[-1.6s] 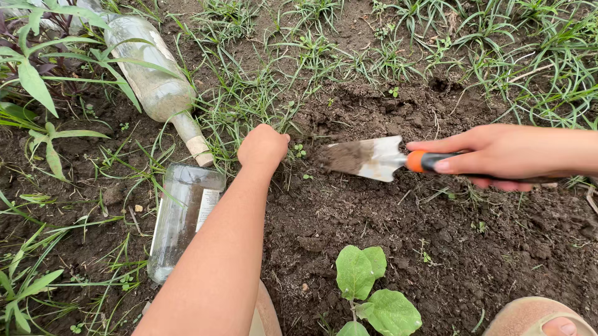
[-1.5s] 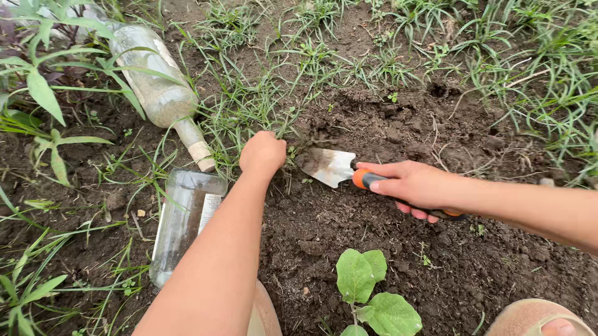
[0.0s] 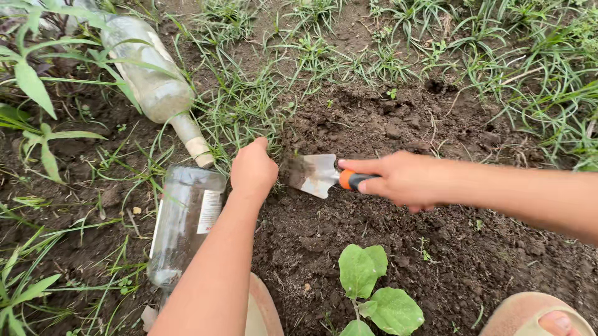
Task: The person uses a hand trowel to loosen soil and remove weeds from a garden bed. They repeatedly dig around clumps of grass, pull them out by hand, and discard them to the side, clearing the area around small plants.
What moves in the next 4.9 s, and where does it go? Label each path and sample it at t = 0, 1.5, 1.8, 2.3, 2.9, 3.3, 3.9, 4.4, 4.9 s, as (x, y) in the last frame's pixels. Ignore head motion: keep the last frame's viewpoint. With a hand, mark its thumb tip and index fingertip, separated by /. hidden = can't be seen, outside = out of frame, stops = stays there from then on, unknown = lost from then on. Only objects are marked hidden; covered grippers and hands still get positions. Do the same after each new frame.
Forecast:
metal hand trowel with orange and black handle: (340, 178) (337, 172) (341, 163) (365, 154) (419, 139) (340, 179) (364, 167) (371, 146) (321, 174)
large bunch of grass weeds: (269, 147) (265, 154) (265, 150) (299, 122) (312, 142) (260, 164) (238, 165) (249, 115) (246, 159)
left hand: (263, 161)/(265, 152) (275, 149)/(251, 146) (271, 152)/(262, 145) (301, 125)/(282, 118) (311, 136)/(304, 124) (265, 165)/(250, 151) (237, 149)/(236, 147) (243, 119)/(233, 116) (240, 146)/(239, 145)
right hand: (368, 192)/(347, 163) (355, 186)/(341, 159) (372, 189)/(346, 158) (385, 166)/(373, 141) (455, 160)/(420, 126) (358, 192)/(340, 168) (375, 172)/(353, 154) (396, 163)/(371, 136) (339, 188)/(320, 163)

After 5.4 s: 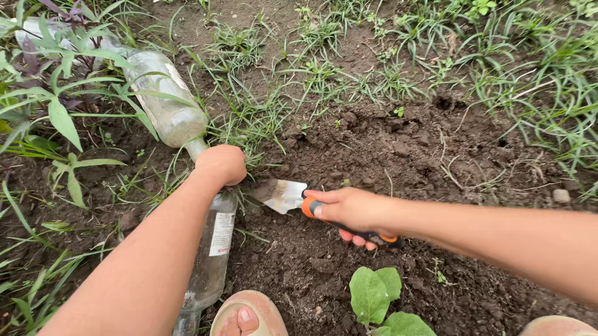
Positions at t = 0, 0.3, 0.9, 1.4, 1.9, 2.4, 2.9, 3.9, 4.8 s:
metal hand trowel with orange and black handle: (304, 203) (345, 170) (288, 184) (358, 166) (324, 176) (343, 157) (375, 142) (374, 155) (424, 165)
large bunch of grass weeds: (243, 182) (264, 150) (241, 133) (275, 157) (266, 145) (249, 142) (265, 140) (256, 122) (279, 137)
left hand: (236, 170)/(236, 167) (250, 151)/(246, 148) (237, 145)/(235, 142) (267, 147)/(266, 146) (255, 142)/(251, 131) (248, 130)/(240, 131) (269, 137)/(266, 140) (263, 122)/(248, 121) (279, 137)/(268, 127)
right hand: (322, 209)/(308, 191) (368, 188)/(343, 159) (299, 197)/(290, 170) (388, 187)/(359, 157) (336, 187)/(326, 161) (364, 164)/(342, 141) (411, 158)/(381, 128) (388, 166)/(367, 139) (446, 174)/(420, 147)

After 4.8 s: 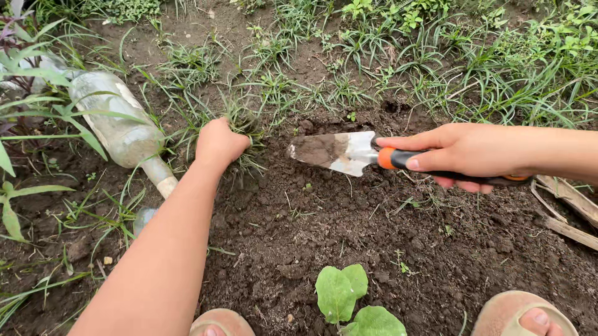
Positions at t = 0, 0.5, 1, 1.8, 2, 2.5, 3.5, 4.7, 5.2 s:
metal hand trowel with orange and black handle: (377, 157) (343, 145) (404, 121) (400, 88) (402, 90) (401, 118) (450, 101) (412, 95) (447, 87)
large bunch of grass weeds: (243, 142) (261, 130) (325, 115) (328, 101) (323, 102) (329, 118) (349, 85) (344, 76) (310, 110)
left hand: (242, 142)/(231, 133) (265, 124)/(263, 121) (311, 114)/(318, 109) (312, 110)/(317, 105) (306, 109)/(310, 103) (317, 119)/(317, 114) (338, 90)/(335, 80) (330, 83)/(327, 76) (319, 103)/(315, 100)
right hand: (395, 163)/(372, 141) (372, 166)/(347, 133) (435, 150)/(427, 132) (434, 99)/(416, 89) (437, 105)/(413, 89) (428, 137)/(413, 127) (482, 113)/(454, 94) (431, 111)/(405, 84) (482, 100)/(455, 80)

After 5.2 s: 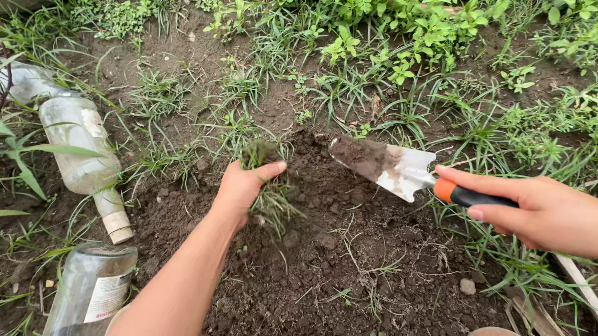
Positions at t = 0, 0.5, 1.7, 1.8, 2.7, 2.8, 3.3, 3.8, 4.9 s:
metal hand trowel with orange and black handle: (434, 184) (354, 180) (458, 181) (415, 175) (432, 142) (435, 136) (415, 119) (400, 133) (413, 130)
large bunch of grass weeds: (269, 189) (290, 156) (324, 158) (342, 173) (297, 114) (289, 137) (290, 133) (285, 145) (299, 164)
left hand: (278, 183)/(278, 176) (277, 156)/(278, 146) (335, 159)/(324, 151) (351, 174)/(345, 162) (283, 125)/(278, 117) (283, 121)/(272, 119) (288, 113)/(282, 116) (285, 127)/(279, 129) (294, 145)/(294, 139)
right hand: (472, 214)/(446, 177) (376, 196)/(357, 164) (489, 212)/(462, 175) (449, 200)/(423, 167) (459, 160)/(433, 131) (455, 155)/(432, 127) (439, 135)/(410, 108) (433, 149)/(401, 125) (443, 146)/(423, 119)

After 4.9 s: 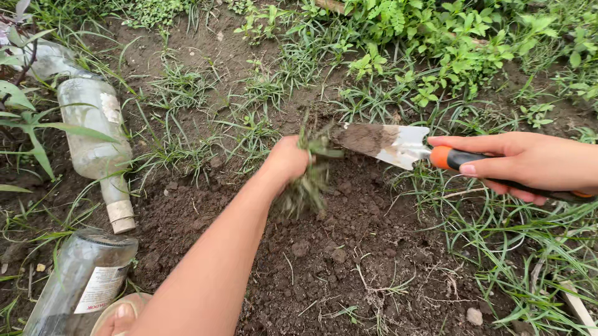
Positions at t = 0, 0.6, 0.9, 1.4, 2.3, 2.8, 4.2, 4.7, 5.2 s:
metal hand trowel with orange and black handle: (430, 154) (355, 175) (333, 173) (392, 150) (390, 165) (376, 171) (377, 174) (318, 179) (310, 173)
large bunch of grass weeds: (308, 173) (262, 157) (261, 158) (252, 166) (265, 180) (273, 173) (292, 257) stops
small tuft of grass weeds: hidden hidden hidden hidden hidden hidden (259, 143) (262, 135) (268, 132)
left hand: (306, 154)/(306, 147) (252, 158)/(251, 153) (250, 159)/(248, 148) (257, 160)/(242, 158) (267, 175)/(259, 174) (258, 166)/(257, 163) (263, 145)/(236, 140) (254, 136)/(252, 140) (256, 132)/(254, 136)
right hand: (459, 174)/(440, 144) (390, 193)/(361, 167) (356, 187)/(337, 163) (416, 163)/(386, 139) (427, 189)/(398, 157) (411, 193)/(379, 158) (405, 186)/(380, 157) (341, 198)/(325, 168) (325, 194)/(314, 164)

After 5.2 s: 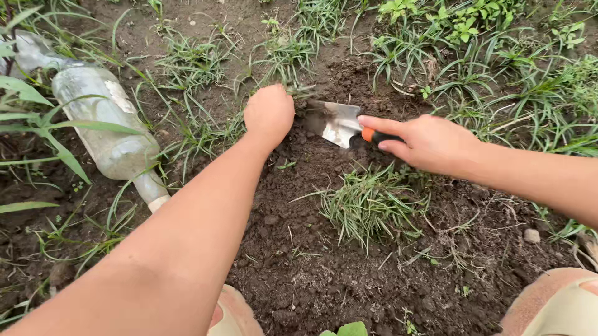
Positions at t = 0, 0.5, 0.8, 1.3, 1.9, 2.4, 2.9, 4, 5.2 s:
metal hand trowel with orange and black handle: (361, 130) (414, 112) (375, 126) (367, 103) (313, 140) (367, 125) (302, 151) (272, 166) (254, 174)
small tuft of grass weeds: (293, 98) (310, 119) (237, 136) (214, 143) (220, 148) (235, 140) (230, 136) (207, 146) (178, 161)
left hand: (283, 100)/(278, 105) (292, 129)/(293, 127) (230, 148)/(220, 134) (223, 151)/(215, 164) (226, 157)/(220, 159) (223, 147)/(213, 138) (218, 147)/(211, 142) (205, 152)/(190, 144) (175, 179)/(171, 168)
right hand: (382, 147)/(362, 121) (452, 126)/(423, 104) (410, 134)/(381, 112) (397, 119)/(365, 99) (340, 148)/(309, 133) (392, 134)/(365, 113) (327, 161)/(298, 142) (290, 177)/(271, 153) (281, 184)/(257, 157)

